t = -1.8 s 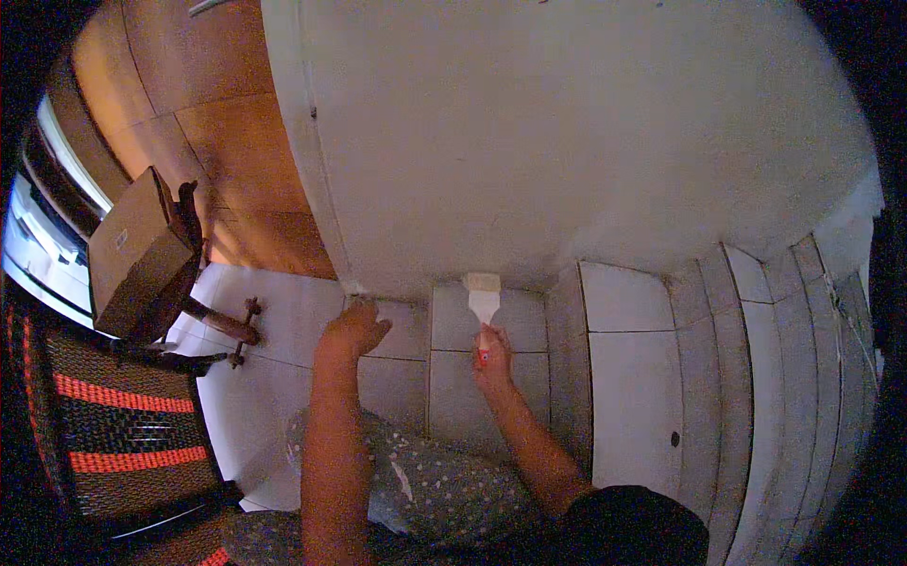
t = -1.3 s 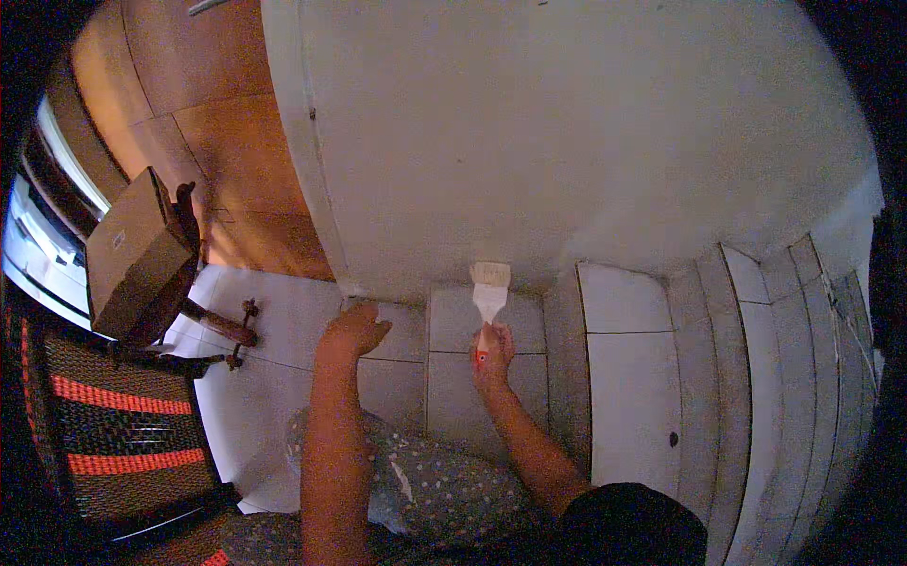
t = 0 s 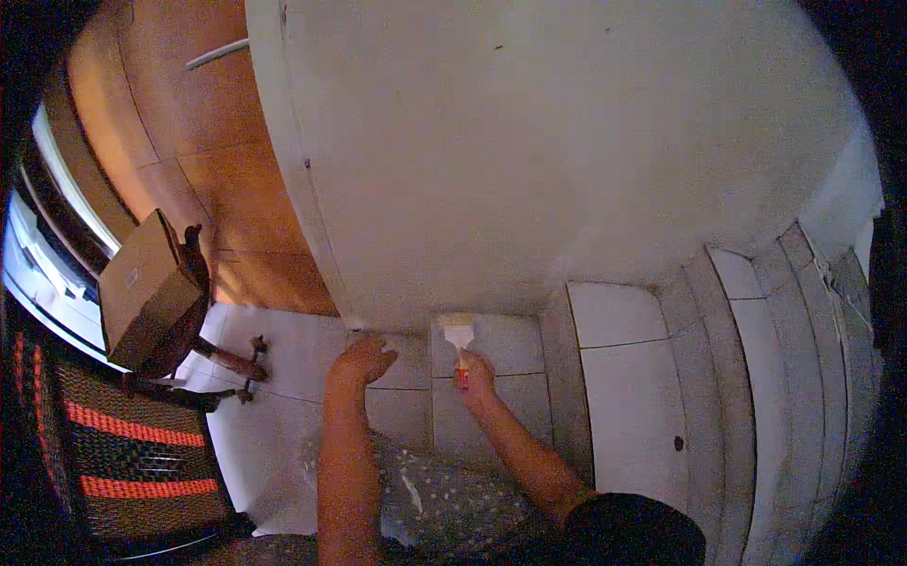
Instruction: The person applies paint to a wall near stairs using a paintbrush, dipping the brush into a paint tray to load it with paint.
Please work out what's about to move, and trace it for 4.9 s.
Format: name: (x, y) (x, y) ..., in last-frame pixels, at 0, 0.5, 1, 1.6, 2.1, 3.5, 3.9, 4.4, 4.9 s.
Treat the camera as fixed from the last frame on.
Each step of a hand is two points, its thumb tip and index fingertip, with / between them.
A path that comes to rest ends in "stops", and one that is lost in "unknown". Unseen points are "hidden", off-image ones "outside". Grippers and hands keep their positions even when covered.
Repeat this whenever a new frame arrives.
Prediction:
paintbrush with red-tipped handle: (459, 342) (460, 314) (447, 356) (614, 346) (650, 358) (466, 351) (460, 330) (457, 325) (476, 336)
left hand: (393, 352)/(379, 338) (393, 351)/(379, 337) (391, 353)/(377, 339) (439, 348)/(430, 340) (451, 351)/(444, 344) (341, 400)/(332, 399) (326, 394)/(314, 390) (337, 377)/(325, 376) (350, 366)/(337, 363)
right hand: (466, 349)/(465, 355) (459, 330)/(460, 334) (457, 364)/(450, 367) (606, 360)/(601, 360) (633, 364)/(630, 364) (464, 358)/(462, 372) (464, 330)/(454, 346) (457, 323)/(448, 338) (476, 340)/(468, 353)

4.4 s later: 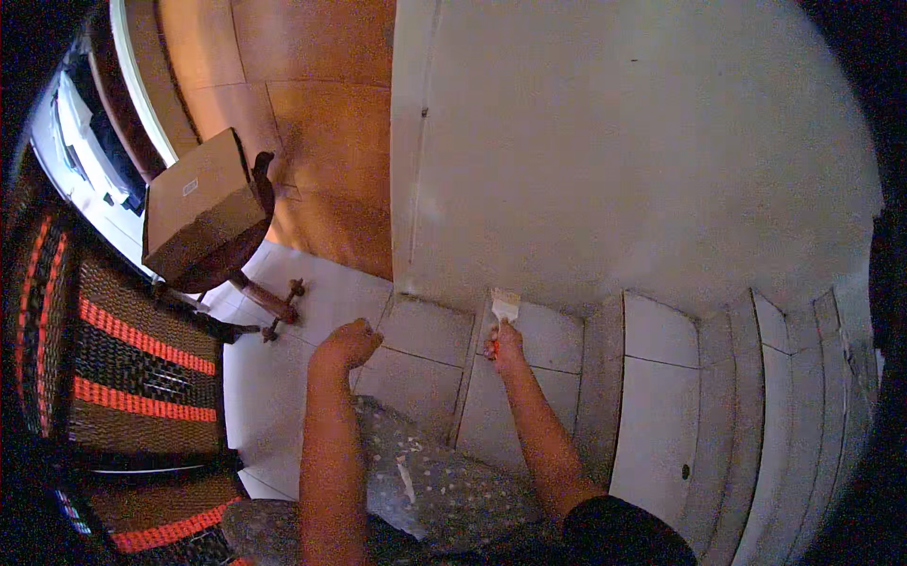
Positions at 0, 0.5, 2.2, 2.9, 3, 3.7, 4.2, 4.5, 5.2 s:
paintbrush with red-tipped handle: (503, 317) (519, 332) (522, 333) (542, 332) (545, 333) (555, 336) (604, 310) (562, 333) (567, 321)
left hand: (379, 338)/(364, 334) (395, 330)/(380, 325) (404, 322)/(394, 321) (407, 321)/(396, 320) (406, 321)/(395, 320) (406, 324)/(396, 321) (400, 323)/(395, 317) (402, 322)/(396, 320) (401, 322)/(404, 313)
right hand: (504, 315)/(492, 328) (518, 336)/(507, 346) (524, 331)/(516, 346) (544, 330)/(537, 346) (546, 332)/(539, 347) (553, 335)/(544, 348) (597, 318)/(582, 335) (567, 331)/(558, 350) (563, 327)/(555, 343)

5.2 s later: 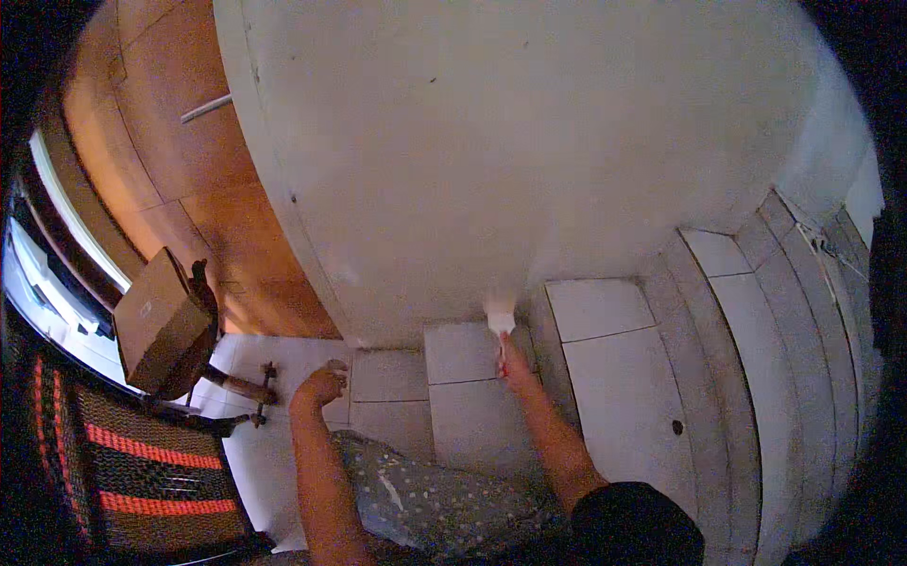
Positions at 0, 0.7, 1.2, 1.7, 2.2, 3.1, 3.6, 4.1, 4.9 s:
paintbrush with red-tipped handle: (502, 330) (471, 359) (503, 316) (538, 313) (464, 321) (555, 280) (461, 321) (515, 304) (478, 314)
left hand: (345, 382)/(347, 373) (343, 385)/(343, 380) (345, 378)/(344, 379) (348, 378)/(345, 379) (352, 377)/(349, 378) (358, 389)/(357, 380) (371, 380)/(369, 374) (361, 374)/(355, 377) (366, 375)/(365, 370)
right hand: (500, 336)/(498, 353) (473, 353)/(470, 373) (506, 321)/(500, 345) (533, 330)/(535, 327) (480, 334)/(486, 334) (548, 304)/(553, 277) (475, 332)/(477, 327) (512, 326)/(519, 320) (475, 339)/(479, 332)

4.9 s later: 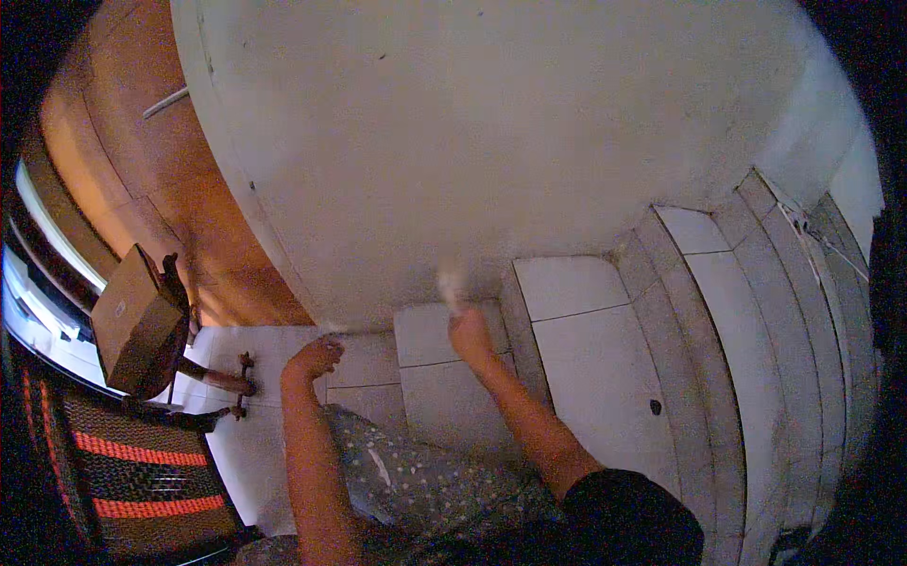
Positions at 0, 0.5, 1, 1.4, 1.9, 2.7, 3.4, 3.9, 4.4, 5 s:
paintbrush with red-tipped handle: (452, 293) (459, 282) (470, 322) (495, 283) (447, 324) (421, 322) (426, 301) (445, 277) (446, 269) (434, 311)
left hand: (340, 358)/(340, 353) (327, 371)/(327, 364) (334, 354)/(329, 345) (336, 354)/(330, 346) (340, 350)/(332, 348) (338, 346)/(331, 332) outside outside outside (324, 318)/(326, 310)
right hand: (450, 318)/(454, 311) (462, 296)/(457, 303) (474, 321)/(463, 327) (495, 298)/(482, 305) (450, 321)/(443, 336) (425, 318)/(421, 335) (429, 312)/(429, 325) (450, 293)/(462, 306) (449, 293)/(460, 296) (439, 323)/(435, 337)

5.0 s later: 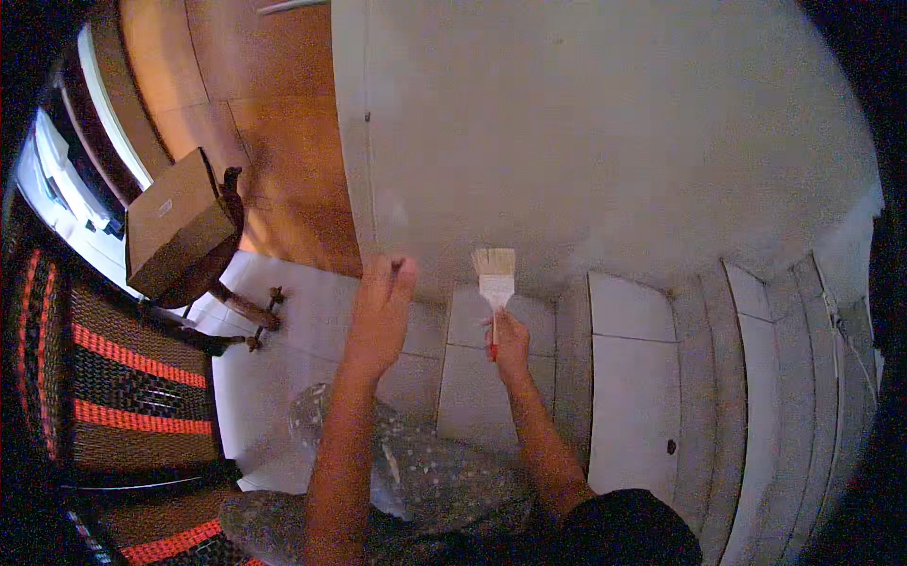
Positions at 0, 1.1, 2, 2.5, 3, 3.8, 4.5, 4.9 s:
paintbrush with red-tipped handle: (496, 296) (622, 273) (582, 390) (662, 526) outside hidden hidden hidden
left hand: (404, 273)/(402, 265) (455, 305)/(448, 290) (373, 355)/(396, 332) unknown
right hand: (498, 309)/(489, 323) (613, 296)/(595, 309) (578, 410)/(581, 413) (641, 556)/(623, 564) outside unknown

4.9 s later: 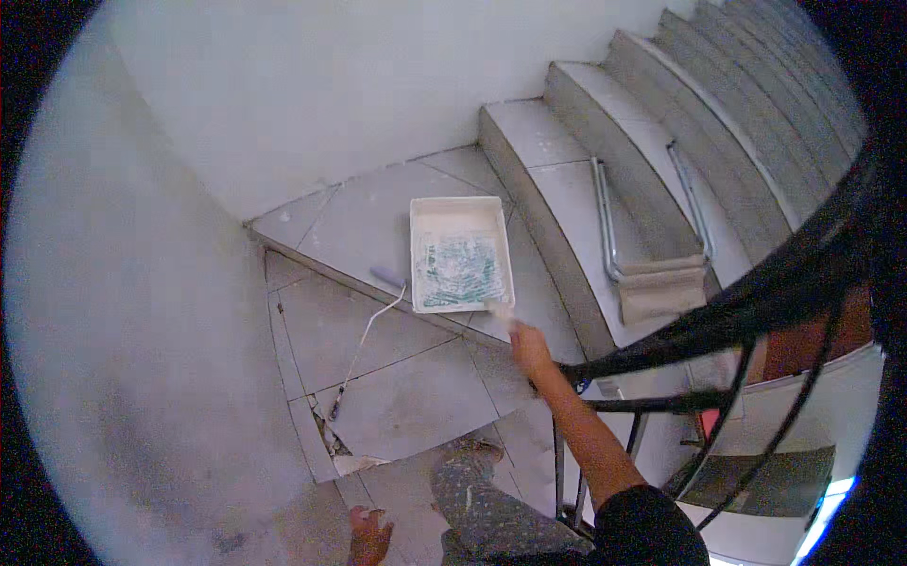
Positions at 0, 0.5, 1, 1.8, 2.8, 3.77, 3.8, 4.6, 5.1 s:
paintbrush with red-tipped handle: (505, 316) (471, 237) (450, 259) outside outside outside outside outside outside
left hand: (392, 527)/(386, 514) (395, 523)/(387, 511) (384, 541)/(375, 530) outside (640, 539)/(628, 524) (632, 560)/(639, 551) outside outside outside
right hand: (510, 337)/(509, 328) (475, 238)/(476, 237) (460, 262)/(465, 263) outside outside outside outside outside outside

